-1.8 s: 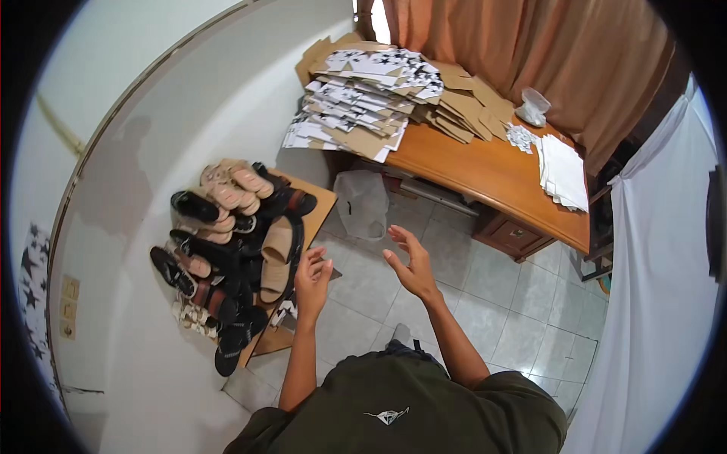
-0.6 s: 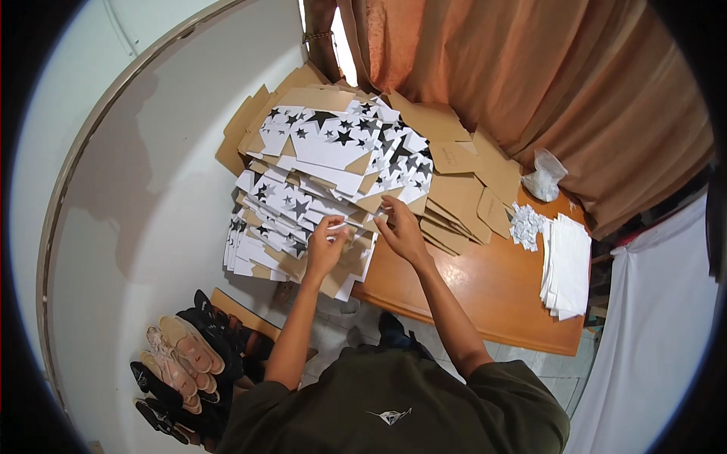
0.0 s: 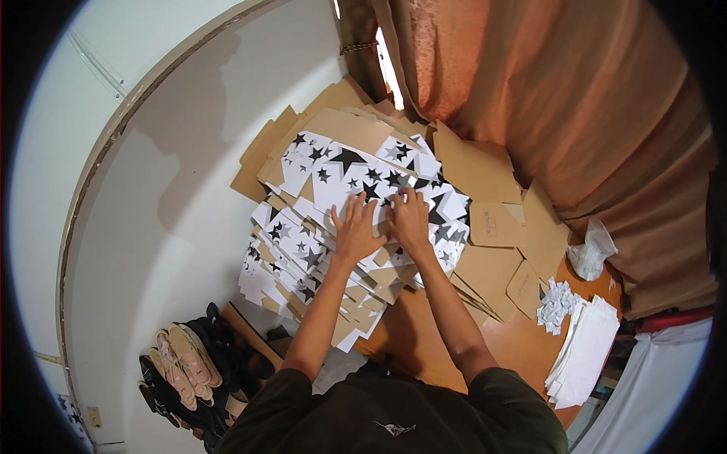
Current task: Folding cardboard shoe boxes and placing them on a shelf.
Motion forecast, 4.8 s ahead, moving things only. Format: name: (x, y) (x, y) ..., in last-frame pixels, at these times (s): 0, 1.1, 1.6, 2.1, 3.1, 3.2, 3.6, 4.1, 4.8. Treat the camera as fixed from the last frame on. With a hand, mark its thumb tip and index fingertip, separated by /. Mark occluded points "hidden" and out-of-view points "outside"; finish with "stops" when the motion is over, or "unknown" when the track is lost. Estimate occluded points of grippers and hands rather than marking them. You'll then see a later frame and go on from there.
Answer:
star-patterned cardboard shoe box: (344, 176) (381, 197) (416, 155) (515, 304) (557, 436) (554, 435) (540, 402) (535, 383) (536, 378)
left hand: (383, 236)/(373, 201) (370, 256)/(373, 194) (383, 240)/(385, 192) (476, 385)/(493, 310) (518, 425)/(542, 403) (510, 429)/(534, 411) (492, 422)/(528, 403) (492, 385)/(518, 364) (504, 390)/(528, 364)
right hand: (389, 211)/(393, 199) (436, 170)/(438, 162) (414, 274)/(448, 204) (406, 374)/(475, 315) (566, 443)/(591, 426) (568, 438)/(591, 419) (554, 396)/(572, 374) (549, 383)/(566, 366) (529, 377)/(552, 362)

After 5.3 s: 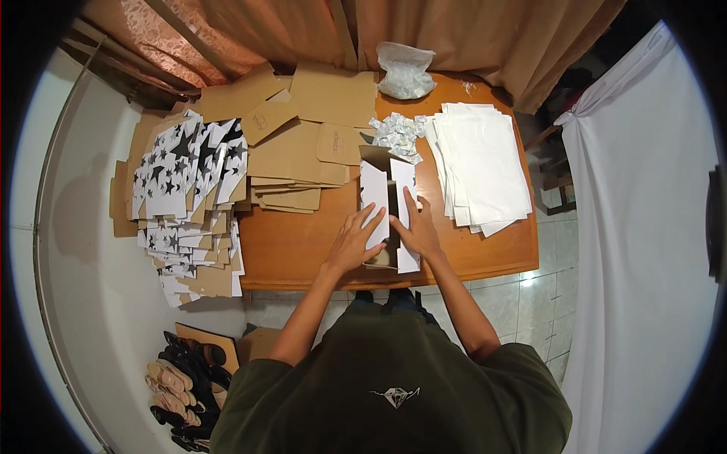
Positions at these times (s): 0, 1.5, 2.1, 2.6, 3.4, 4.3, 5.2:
left hand: (381, 245)/(383, 210) (372, 249)/(376, 211) (382, 251)/(384, 222) (358, 280)/(374, 265) (369, 256)/(368, 251) (375, 243)/(369, 238) (368, 223)/(358, 199)
right hand: (391, 220)/(407, 188) (391, 234)/(405, 196) (391, 230)/(406, 199) (392, 228)/(408, 198) (383, 244)/(407, 200) (391, 235)/(406, 199) (384, 240)/(403, 204)

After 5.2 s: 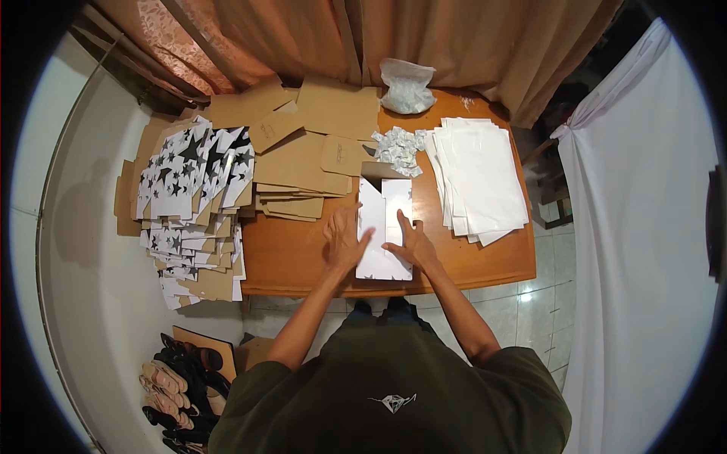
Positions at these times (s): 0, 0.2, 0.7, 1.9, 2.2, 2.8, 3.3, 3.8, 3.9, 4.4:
star-patterned cardboard shoe box: (384, 226) (383, 226) (381, 228) (382, 224) (382, 207) (392, 148) (377, 208) (381, 207) (381, 211) (383, 218)
left hand: (368, 228)/(358, 205) (368, 178)/(366, 152) (376, 200)/(375, 194) (374, 215)/(370, 184) (379, 199)/(343, 162) (366, 215)/(338, 177) (373, 270)/(367, 245) (338, 182)/(336, 168) (340, 187)/(336, 171) (342, 245)/(331, 236)
right hand: (383, 246)/(402, 211) (381, 244)/(401, 209) (382, 212)/(400, 202) (389, 209)/(405, 195) (399, 193)/(419, 177) (412, 205)/(428, 179) (413, 249)/(418, 233) (399, 257)/(416, 225) (407, 254)/(423, 224) (435, 217)/(433, 199)

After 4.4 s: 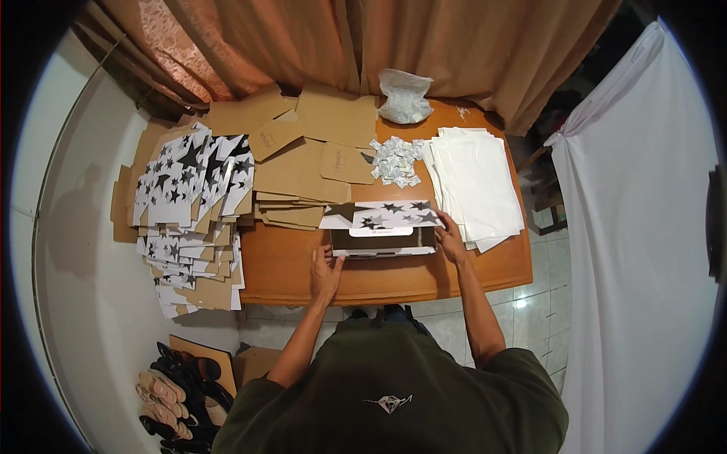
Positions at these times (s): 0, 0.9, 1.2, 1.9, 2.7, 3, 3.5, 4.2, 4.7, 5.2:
star-patterned cardboard shoe box: (383, 229) (378, 220) (377, 229) (380, 217) (381, 219) (378, 218) (378, 218) (383, 214) (375, 220) (375, 220)
left hand: (343, 256)/(331, 247) (326, 203)/(322, 198) (329, 209)/(325, 209) (328, 237)/(327, 226) (334, 242)/(336, 230) (334, 241)/(333, 226) (347, 257)/(337, 232) (361, 248)/(344, 219) (444, 222)/(429, 193) (466, 202)/(447, 188)
right hand: (434, 227)/(431, 210) (417, 194)/(418, 191) (415, 201)/(421, 199) (431, 229)/(430, 217) (424, 232)/(428, 218) (422, 235)/(427, 217) (408, 255)/(430, 217) (420, 248)/(447, 216) (474, 238)/(494, 219) (492, 207)/(503, 193)

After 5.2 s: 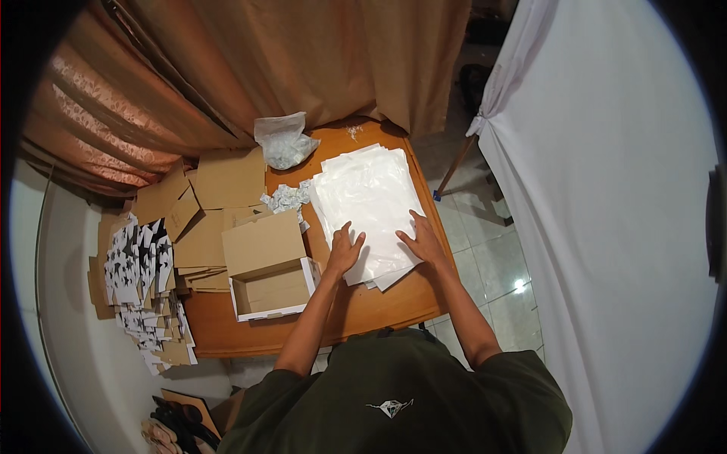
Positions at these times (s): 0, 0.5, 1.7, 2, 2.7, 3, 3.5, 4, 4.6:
white tissue paper sheet: (373, 216) (376, 222) (277, 263) (286, 276) (288, 273) (290, 286) (297, 292) (299, 294) (287, 292)
left hand: (365, 234)/(349, 222) (357, 239)/(345, 225) (229, 283)/(223, 281) (242, 290)/(235, 286) (281, 302)/(282, 277) (284, 305)/(284, 276) (286, 290)/(284, 281) (280, 304)/(289, 281) (268, 309)/(276, 279)
right hand: (397, 233)/(414, 212) (406, 226)/(409, 207) (310, 248)/(309, 236) (315, 253)/(312, 237) (305, 290)/(298, 271) (303, 290)/(294, 269) (311, 285)/(301, 274) (313, 283)/(302, 271) (301, 297)/(295, 282)

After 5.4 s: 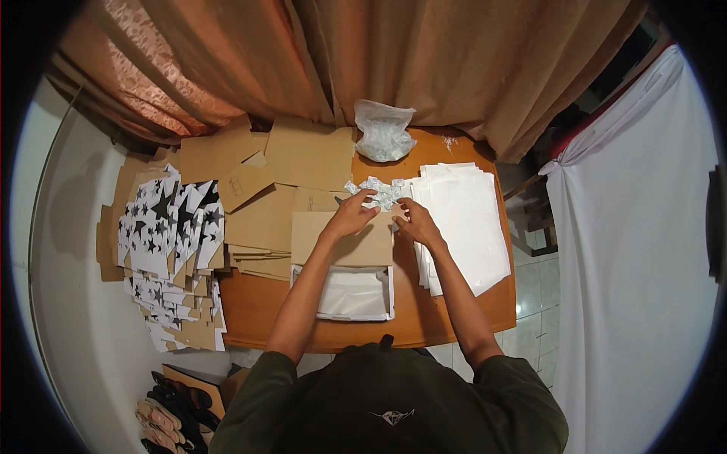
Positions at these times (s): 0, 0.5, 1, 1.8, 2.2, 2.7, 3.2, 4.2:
star-patterned cardboard shoe box: (342, 268) (342, 268) (342, 268) (342, 268) (342, 268) (342, 266) (334, 261) (338, 286)
small silica gel packet: hidden (382, 190) (390, 180) (346, 287) (339, 294) (339, 294) (339, 294) hidden
left hand: (378, 209)/(374, 193) (376, 196)/(375, 190) (384, 186)/(382, 182) (344, 290)/(344, 283) (331, 256)/(333, 231) (335, 225)/(338, 199) (331, 221)/(329, 204) (332, 299)/(334, 291)
right hand: (394, 218)/(399, 201) (386, 200)/(388, 189) (388, 188)/(392, 183) (356, 289)/(354, 282) (354, 264)/(352, 250) (360, 225)/(363, 199) (357, 222)/(358, 201) (359, 296)/(358, 292)

